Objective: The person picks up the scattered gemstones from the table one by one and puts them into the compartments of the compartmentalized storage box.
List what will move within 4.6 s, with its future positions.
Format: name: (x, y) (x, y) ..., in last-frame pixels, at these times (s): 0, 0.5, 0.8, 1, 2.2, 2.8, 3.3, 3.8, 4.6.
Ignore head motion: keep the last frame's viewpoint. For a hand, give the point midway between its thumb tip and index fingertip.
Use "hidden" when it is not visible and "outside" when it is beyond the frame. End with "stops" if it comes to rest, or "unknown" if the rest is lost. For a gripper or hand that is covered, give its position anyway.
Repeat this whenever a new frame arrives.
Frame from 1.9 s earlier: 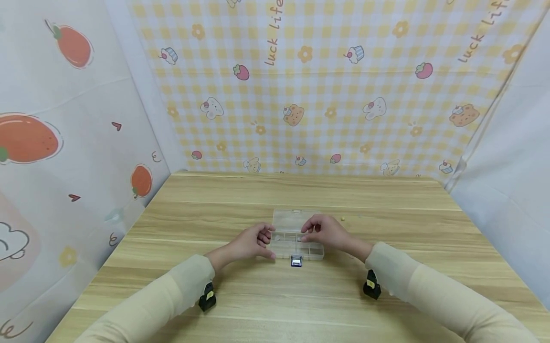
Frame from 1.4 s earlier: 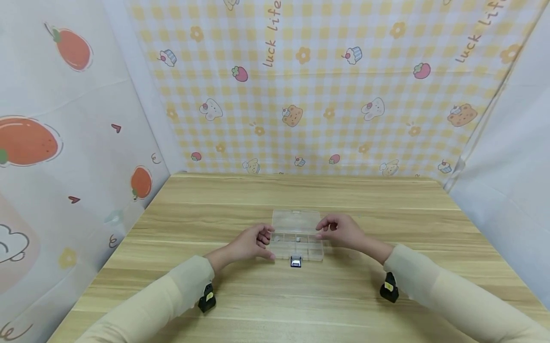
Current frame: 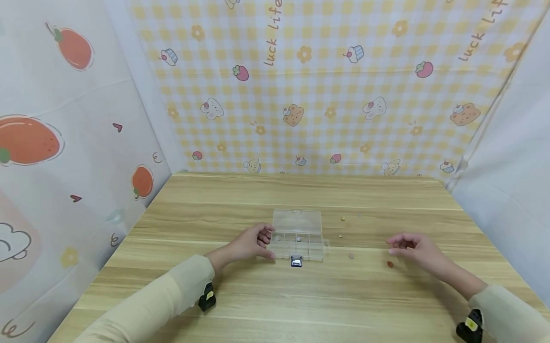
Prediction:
red gemstone: (390, 264) (390, 264) (390, 264) (390, 264) (390, 262) (382, 251) (364, 240) (342, 234) (320, 233)
right hand: (388, 248) (393, 260) (391, 264) (390, 266) (389, 266) (379, 256) (363, 243) (338, 238) (317, 237)

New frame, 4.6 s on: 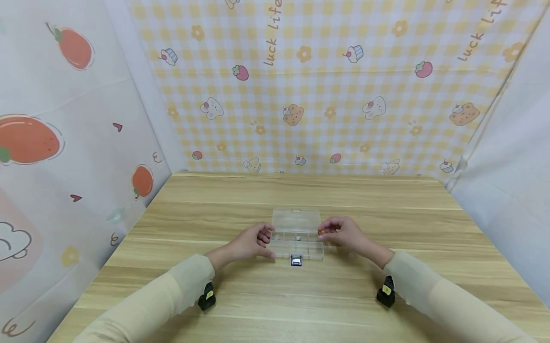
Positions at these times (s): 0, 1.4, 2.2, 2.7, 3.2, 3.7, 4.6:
red gemstone: (320, 232) (315, 236) (317, 244) stops
right hand: (317, 236) (313, 239) (319, 231) (334, 221) (349, 212) (358, 210) (359, 216)

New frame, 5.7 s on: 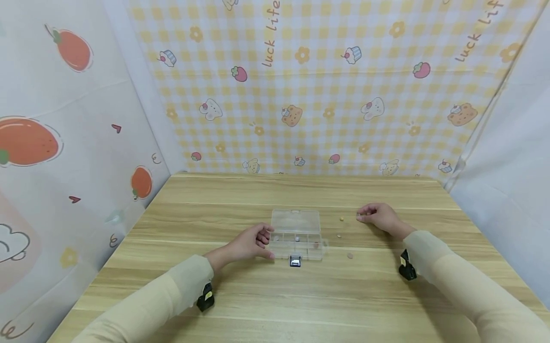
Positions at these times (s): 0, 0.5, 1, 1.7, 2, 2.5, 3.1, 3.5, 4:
pale translucent gemstone: (358, 217) (358, 217) (357, 216) (344, 214) (336, 216) (322, 221) (301, 228) (289, 233) (278, 239)
right hand: (356, 216) (356, 217) (355, 216) (341, 215) (334, 217) (320, 223) (297, 230) (285, 234) (274, 241)

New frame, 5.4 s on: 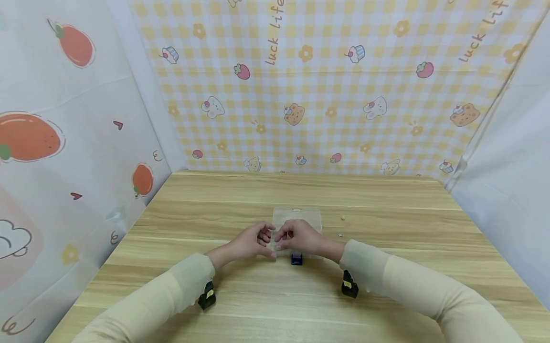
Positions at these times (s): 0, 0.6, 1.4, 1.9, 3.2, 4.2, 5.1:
right hand: (272, 247) (278, 240) (309, 230) (329, 226) (343, 217) stops

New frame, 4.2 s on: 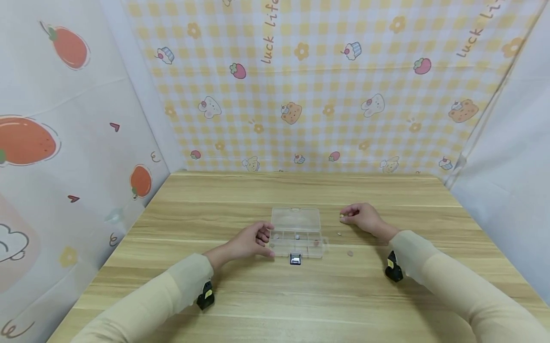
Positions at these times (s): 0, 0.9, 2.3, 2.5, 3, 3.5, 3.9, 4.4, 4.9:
yellow gemstone: (341, 216) (342, 216) (325, 220) (318, 222) (305, 228) (291, 233) (287, 237) (285, 240) (285, 242)
right hand: (339, 217) (338, 217) (321, 222) (316, 225) (301, 231) (287, 236) (282, 240) (282, 244) (281, 245)

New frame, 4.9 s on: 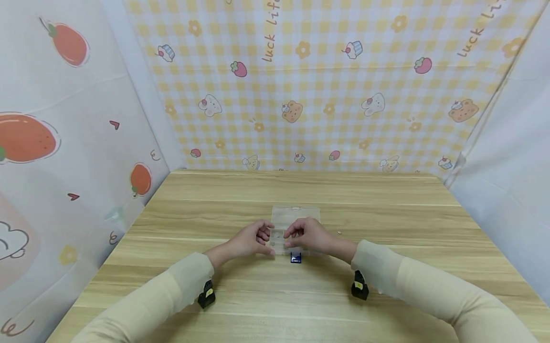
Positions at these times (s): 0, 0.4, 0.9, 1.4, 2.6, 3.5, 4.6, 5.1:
right hand: (282, 243) (283, 243) (291, 237) (305, 233) (343, 238) (350, 249) (348, 255) (348, 256)

